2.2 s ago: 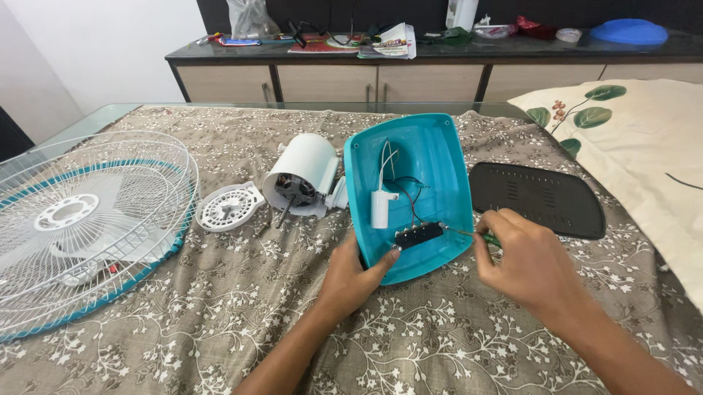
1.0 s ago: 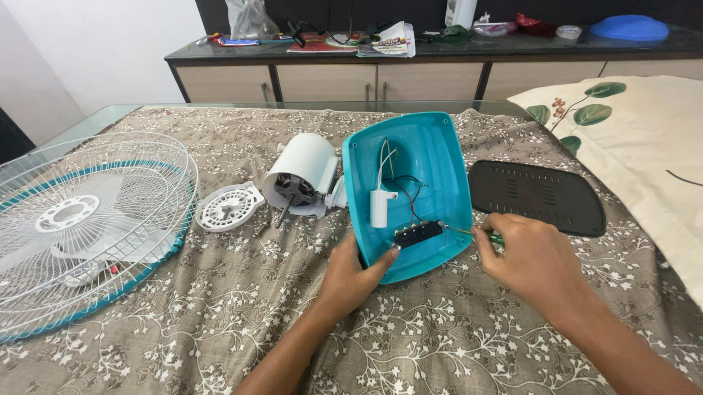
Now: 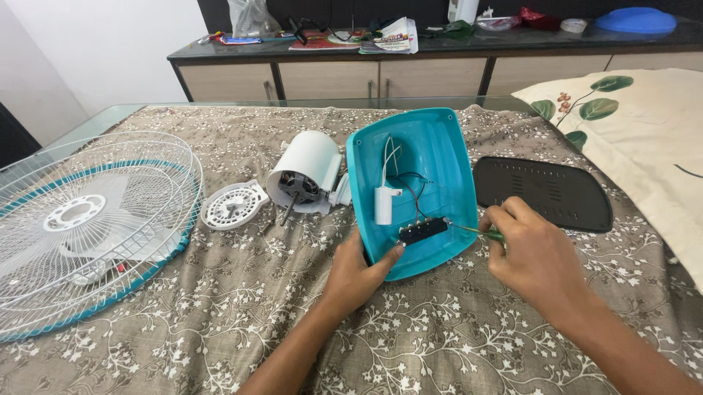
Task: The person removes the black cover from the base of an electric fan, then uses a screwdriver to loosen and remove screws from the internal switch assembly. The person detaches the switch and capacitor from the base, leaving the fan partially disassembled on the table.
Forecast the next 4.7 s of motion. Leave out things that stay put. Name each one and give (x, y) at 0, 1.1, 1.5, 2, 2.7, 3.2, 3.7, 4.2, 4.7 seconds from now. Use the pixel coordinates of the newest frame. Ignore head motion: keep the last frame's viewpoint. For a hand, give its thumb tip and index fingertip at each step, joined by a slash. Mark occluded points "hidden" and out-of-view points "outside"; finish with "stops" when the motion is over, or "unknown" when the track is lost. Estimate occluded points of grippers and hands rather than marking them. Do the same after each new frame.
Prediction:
green-handled screwdriver: (488, 234) (470, 234) (470, 234) (472, 236) (583, 223) (605, 229) (604, 228) (513, 201) (441, 257)
right hand: (495, 243)/(487, 230) (448, 231)/(459, 225) (453, 229)/(459, 221) (456, 234)/(457, 218) (560, 249)/(565, 243) (589, 257)/(591, 247) (592, 255)/(591, 247) (512, 217)/(516, 199) (438, 261)/(429, 251)

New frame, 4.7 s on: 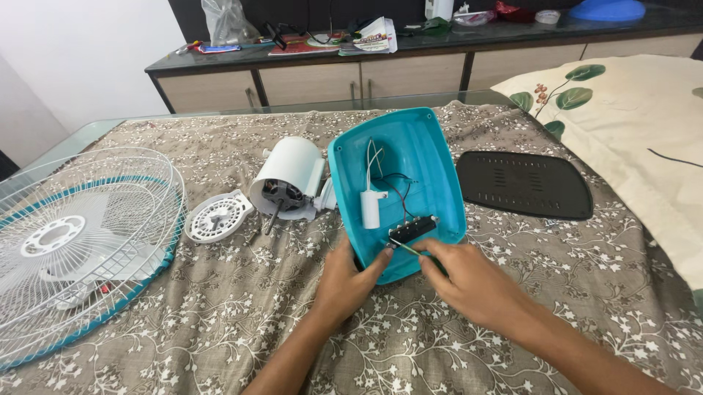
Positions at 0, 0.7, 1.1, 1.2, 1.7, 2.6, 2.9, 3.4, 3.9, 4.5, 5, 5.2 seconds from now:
right hand: (422, 261)/(413, 252) (420, 263)/(409, 264) (424, 251)/(408, 268) (424, 250)/(409, 266) (427, 250)/(412, 264) (416, 258)/(415, 252) (411, 261)/(408, 254) (417, 259)/(429, 252) (416, 265)/(419, 255) (416, 254)/(436, 255) (415, 263)/(426, 252) (416, 267)/(424, 258)

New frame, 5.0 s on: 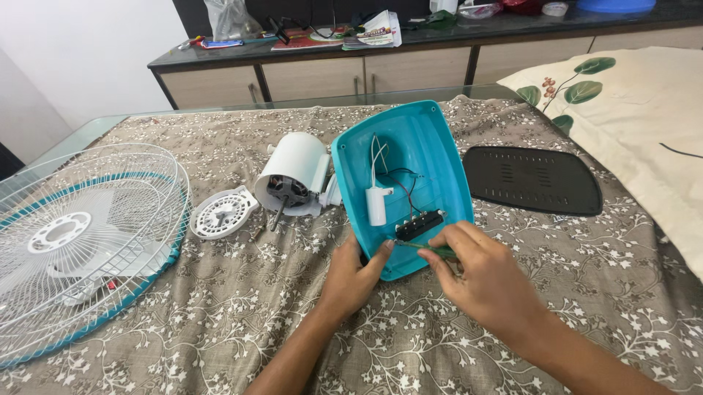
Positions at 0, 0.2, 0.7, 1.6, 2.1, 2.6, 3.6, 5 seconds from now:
right hand: (424, 259)/(435, 249) (425, 264)/(433, 254) (429, 246)/(445, 234) (430, 264)/(430, 249) (422, 255)/(444, 246) (426, 264)/(435, 252) (425, 260)/(437, 252) (425, 267)/(427, 254)

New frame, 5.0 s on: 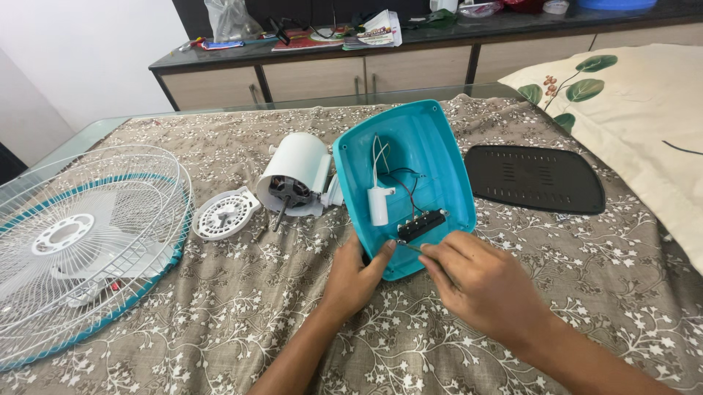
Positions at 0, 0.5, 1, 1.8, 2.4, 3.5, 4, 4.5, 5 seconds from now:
green-handled screwdriver: (425, 252) (429, 249) (426, 250) (432, 252) (426, 252) (430, 259) (430, 260) (453, 245) (594, 210)
right hand: (426, 267)/(428, 254) (423, 271)/(426, 241) (427, 261)/(430, 247) (434, 267)/(429, 250) (434, 267)/(425, 258) (409, 258)/(409, 238) (412, 261)/(409, 240) (436, 251)/(434, 235) (571, 237)/(577, 229)

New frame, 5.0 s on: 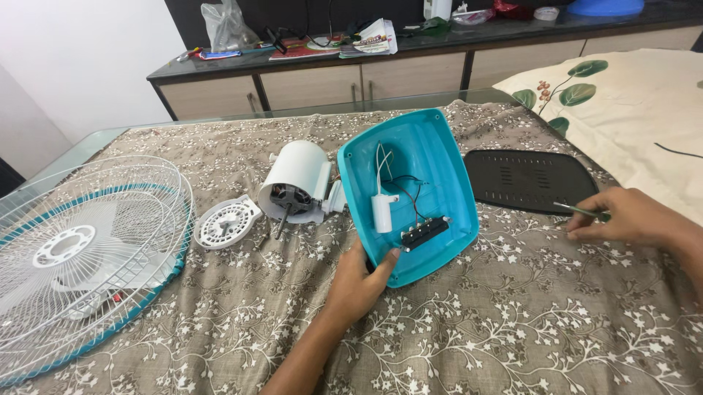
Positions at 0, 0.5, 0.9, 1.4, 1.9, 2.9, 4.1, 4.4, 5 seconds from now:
green-handled screwdriver: (590, 213) (600, 213) (575, 198) (516, 233) (522, 241) (535, 259) stops
left hand: (396, 253)/(384, 245) (397, 253)/(384, 245) (396, 253)/(384, 245) (396, 253)/(383, 245) (397, 253)/(384, 246) (395, 252)/(384, 246) (395, 251)/(384, 245) (394, 252)/(382, 248) (384, 248)/(367, 223)
right hand: (568, 240)/(574, 232) (583, 242)/(585, 233) (555, 218)/(559, 212) (501, 239)/(509, 227) (465, 228)/(460, 210) (461, 231)/(448, 215) (452, 232)/(448, 218) (452, 236)/(449, 220) (442, 240)/(443, 223)

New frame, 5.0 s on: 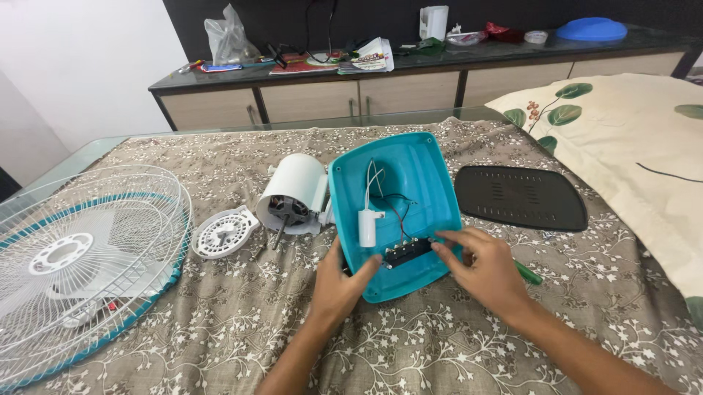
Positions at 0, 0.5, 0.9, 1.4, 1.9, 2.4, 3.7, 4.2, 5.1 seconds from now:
left hand: (379, 260)/(363, 236) (390, 268)/(367, 241) (391, 262)/(360, 236) (389, 253)/(376, 240) (412, 266)/(394, 235) (409, 264)/(401, 243) (408, 265)/(400, 244) stops
right hand: (436, 252)/(436, 236) (403, 238)/(408, 230) (408, 235)/(410, 232) (405, 227)/(406, 231) (406, 227)/(404, 229) (405, 232)/(405, 237) (402, 229)/(403, 236) (417, 237)/(403, 235) (411, 244)/(399, 240)

